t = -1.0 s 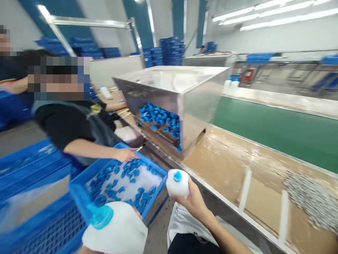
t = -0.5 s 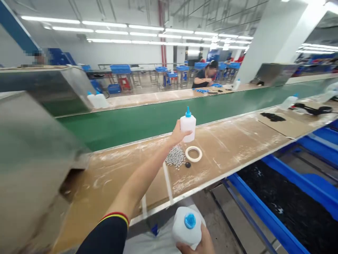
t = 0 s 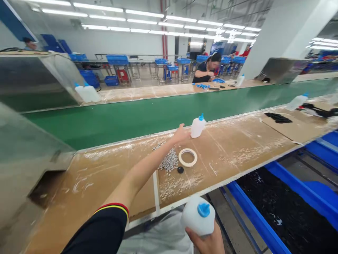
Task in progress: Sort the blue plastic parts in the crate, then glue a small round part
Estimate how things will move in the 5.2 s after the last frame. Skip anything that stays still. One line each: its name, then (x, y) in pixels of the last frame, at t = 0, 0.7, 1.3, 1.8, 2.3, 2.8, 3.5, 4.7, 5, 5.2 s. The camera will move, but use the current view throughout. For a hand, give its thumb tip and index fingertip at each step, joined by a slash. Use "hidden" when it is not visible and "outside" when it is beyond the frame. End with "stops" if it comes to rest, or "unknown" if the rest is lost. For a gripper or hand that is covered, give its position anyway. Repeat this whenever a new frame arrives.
white glue bottle with blue nozzle: (199, 217) (104, 242) (118, 204) (119, 202) (119, 202) (103, 204) (80, 216) (118, 200) stops
small round black part: (181, 170) (181, 170) (181, 170) (180, 171) (179, 171) (178, 176) (141, 193) stops
left hand: (189, 134)/(181, 126) outside/(111, 226) (114, 219)/(111, 206) (116, 216)/(113, 203) (118, 217)/(114, 202) (109, 210)/(108, 197) (88, 220)/(85, 202) (114, 215)/(112, 200) (115, 215)/(114, 199) (116, 214)/(114, 199)
right hand: (189, 227)/(196, 212) (134, 236)/(135, 218) (175, 171)/(177, 166) (174, 171)/(177, 166) (175, 171)/(176, 167) (174, 178)/(179, 176) (140, 196)/(139, 187) (159, 190)/(158, 187) stops

